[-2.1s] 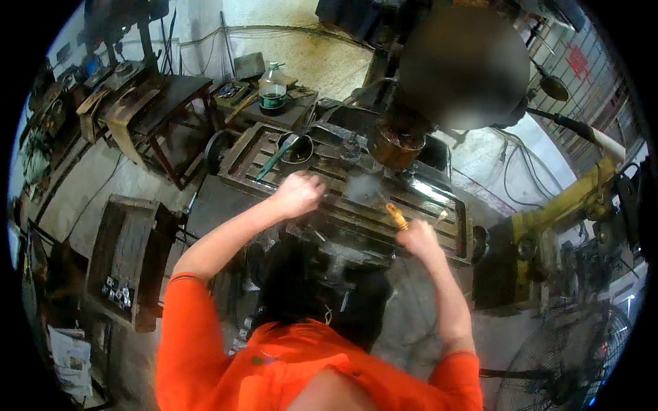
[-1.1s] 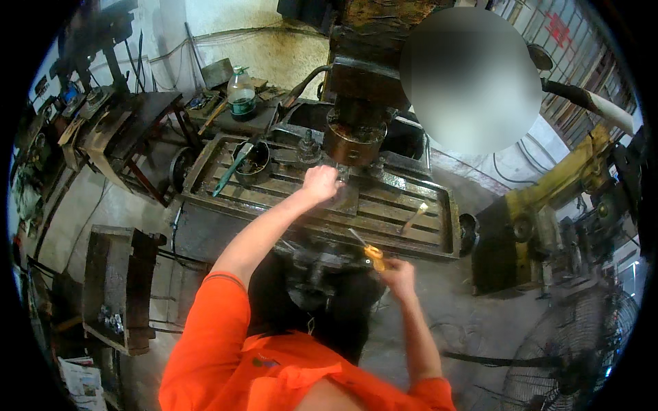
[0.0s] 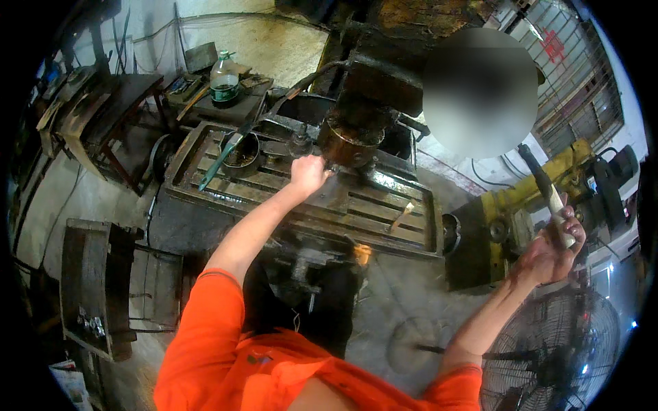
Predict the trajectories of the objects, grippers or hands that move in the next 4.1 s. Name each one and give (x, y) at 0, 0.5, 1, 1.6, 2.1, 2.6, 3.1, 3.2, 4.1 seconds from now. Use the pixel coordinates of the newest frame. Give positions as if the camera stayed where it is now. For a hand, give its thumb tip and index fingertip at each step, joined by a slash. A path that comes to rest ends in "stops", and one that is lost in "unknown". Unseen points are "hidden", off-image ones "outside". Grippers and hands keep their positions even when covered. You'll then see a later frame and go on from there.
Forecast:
feed lever with white grip: (548, 190) (550, 194) (554, 190) (525, 208) (516, 214) (503, 214) (514, 222) (521, 238) (543, 213)
small shiny metal part: (329, 169) (317, 168) (322, 167) hidden hidden hidden (127, 220) (89, 253) (83, 321)
left hand: (333, 176)/(315, 172) (318, 177)/(311, 157) (323, 177)/(319, 155) (306, 200)/(304, 183) (304, 211)/(302, 195) (228, 195)/(226, 184) (131, 225)/(129, 214) (96, 255)/(93, 248) (87, 306)/(86, 305)
right hand: (572, 252)/(569, 229) (568, 241)/(566, 224) (570, 244)/(574, 225) (536, 265)/(533, 254) (523, 269)/(516, 261) (507, 267)/(502, 263) (523, 251)/(521, 237) (529, 256)/(528, 239) (569, 222)/(568, 209)

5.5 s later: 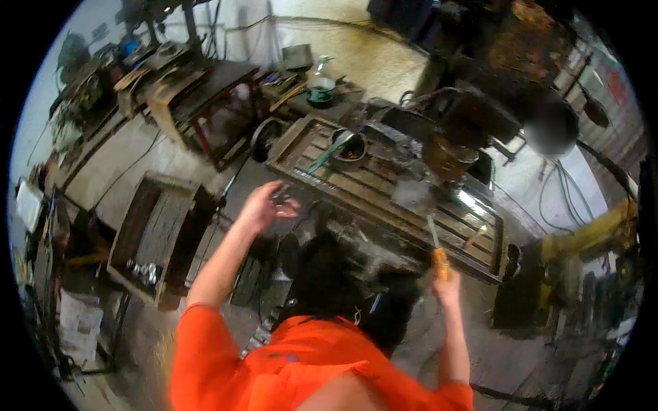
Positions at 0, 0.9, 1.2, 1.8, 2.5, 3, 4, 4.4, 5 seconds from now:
orange air blow gun: (440, 262) (428, 230) (436, 199) (427, 265) (431, 264) stops
feed lever with white grip: (623, 177) (623, 177) (623, 177) (623, 177) (623, 177) (623, 177) (595, 206) (599, 207) (584, 217)
small shiny metal part: (280, 197) (285, 224) (307, 211) (387, 212) (409, 187) (419, 181) stops
left hand: (275, 182)/(284, 185) (289, 207)/(289, 214) (314, 217)/(305, 206) (390, 220)/(379, 205) (402, 191)/(410, 180) (418, 186)/(408, 180) stops
right hand: (433, 279)/(432, 273) (432, 252)/(440, 255) (436, 217)/(443, 219) (436, 286)/(439, 287) (435, 283)/(435, 276) (532, 257)/(530, 240) (610, 269)/(611, 261) (613, 264)/(616, 255) (596, 272)/(592, 275)

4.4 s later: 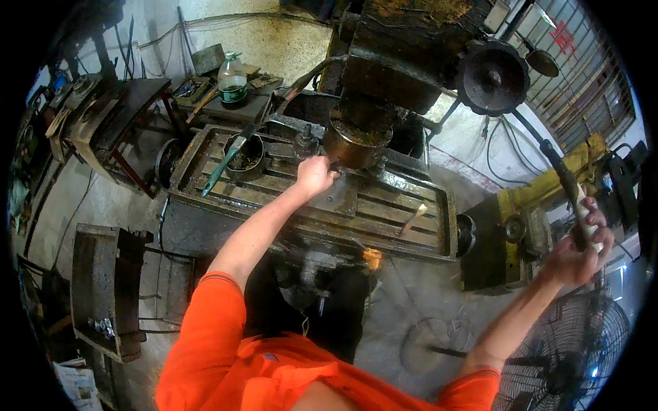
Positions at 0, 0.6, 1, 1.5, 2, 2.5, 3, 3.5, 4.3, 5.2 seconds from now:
green-handled brush: (224, 164) (224, 164) (224, 164) (230, 152) (321, 169) (324, 176) (328, 186) (328, 193) (321, 195) (324, 189)
feed lever with white grip: (572, 187) (551, 200) (552, 191) (559, 198) (554, 206) (543, 208) (532, 208) (517, 213) (524, 211) (564, 206)
left hand: (338, 175)/(323, 172) (337, 175)/(325, 171) (308, 171)/(309, 153) (224, 173)/(222, 161) (312, 172)/(309, 165) (310, 180)/(309, 174) (307, 197)/(309, 198) (305, 206)/(304, 200) (301, 209)/(300, 195) (301, 203)/(302, 187)
right hand: (592, 248)/(594, 235) (570, 256)/(564, 259) (565, 259)/(567, 249) (570, 246)/(570, 240) (556, 253)/(564, 249) (545, 257)/(548, 258) (537, 267)/(533, 262) (516, 268)/(515, 264) (521, 266)/(523, 261) (571, 284)/(593, 229)

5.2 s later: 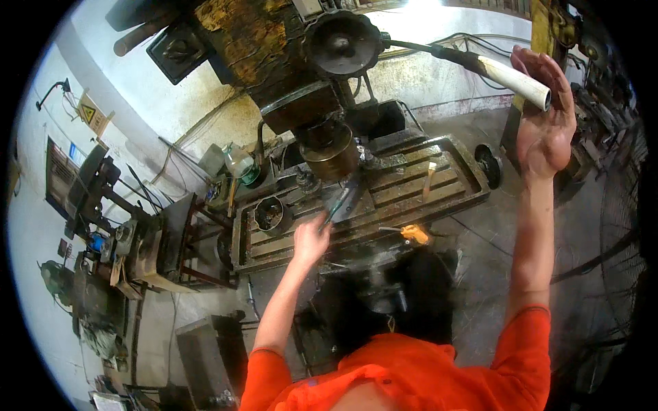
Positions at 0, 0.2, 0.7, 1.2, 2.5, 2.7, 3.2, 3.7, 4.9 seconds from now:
orange air blow gun: (414, 233) (414, 233) (414, 233) (414, 233) (414, 233) (414, 233) (412, 232) (326, 304) (410, 211)
green-handled brush: (338, 204) (337, 203) (340, 197) (324, 201) (261, 230) stops
feed lever with white grip: (488, 68) (484, 56) (473, 3) hidden outside stops
small shiny metal part: hidden hidden hidden hidden (352, 179) (348, 183) (349, 187) (279, 289) (344, 183)
left hand: (329, 225)/(324, 213) (329, 222)/(324, 210) (335, 214)/(330, 204) (314, 226)/(312, 212) (356, 183)/(344, 189) (353, 185)/(343, 193) (352, 193)/(341, 192) (282, 298)/(273, 287) (341, 204)/(344, 197)
right hand: (558, 131)/(540, 57) (553, 103)/(535, 80) outside unknown

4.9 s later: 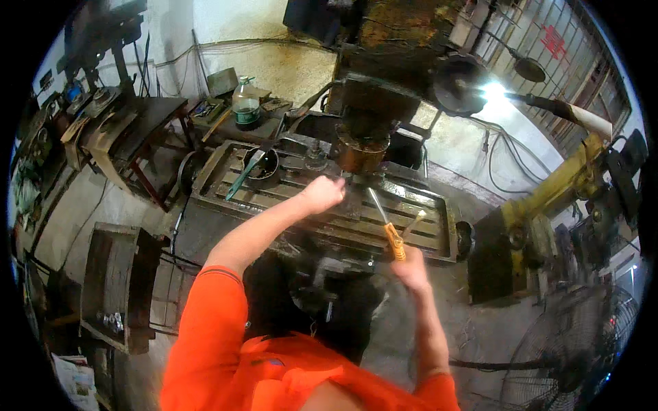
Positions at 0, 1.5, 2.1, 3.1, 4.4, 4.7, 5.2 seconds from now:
orange air blow gun: (395, 240) (377, 260) stops
feed lever with white grip: (574, 113) (557, 160) (537, 175) (513, 192) (521, 211) (532, 202) (550, 186)
small shiny metal part: (344, 180) (348, 182) (347, 182) hidden (147, 227) (96, 304) (102, 313)
left hand: (329, 196)/(336, 192) (348, 185)/(335, 181) (345, 187)/(335, 181) (249, 199)/(250, 190) (147, 234)/(144, 224) (102, 305)/(95, 300) (127, 313)/(123, 309)
right hand: (393, 262)/(391, 254) (592, 211)/(592, 187) (565, 237)/(563, 222) (529, 252)/(525, 245) (529, 248)/(525, 232) (478, 234)/(474, 214) (524, 216)/(524, 198)

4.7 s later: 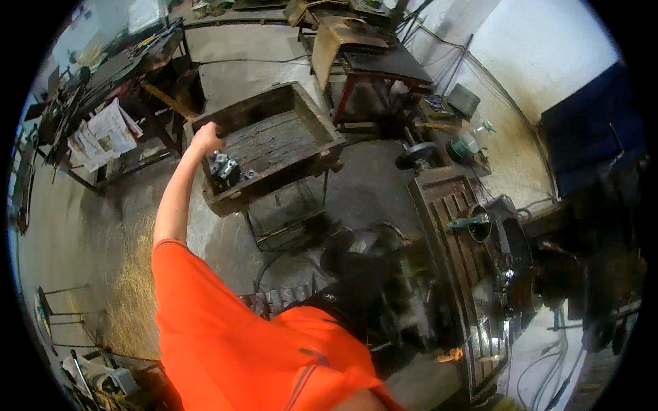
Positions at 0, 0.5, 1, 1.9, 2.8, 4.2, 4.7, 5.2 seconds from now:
orange air blow gun: (450, 356) (450, 356) (450, 356) (445, 356) (412, 300) (459, 348) (457, 352) (445, 353)
small shiny metal part: hidden hidden (243, 138) (417, 193) (397, 239) (465, 289) (484, 288) (492, 290)
left hand: (225, 141)/(221, 129) (235, 168)/(234, 161) (241, 141)/(239, 134) (414, 199)/(422, 181) (404, 226)/(402, 233) (462, 295)/(469, 282) (476, 291)/(487, 284) (482, 296)/(488, 290)
right hand: (529, 407)/(537, 396) outside/(550, 410) unknown

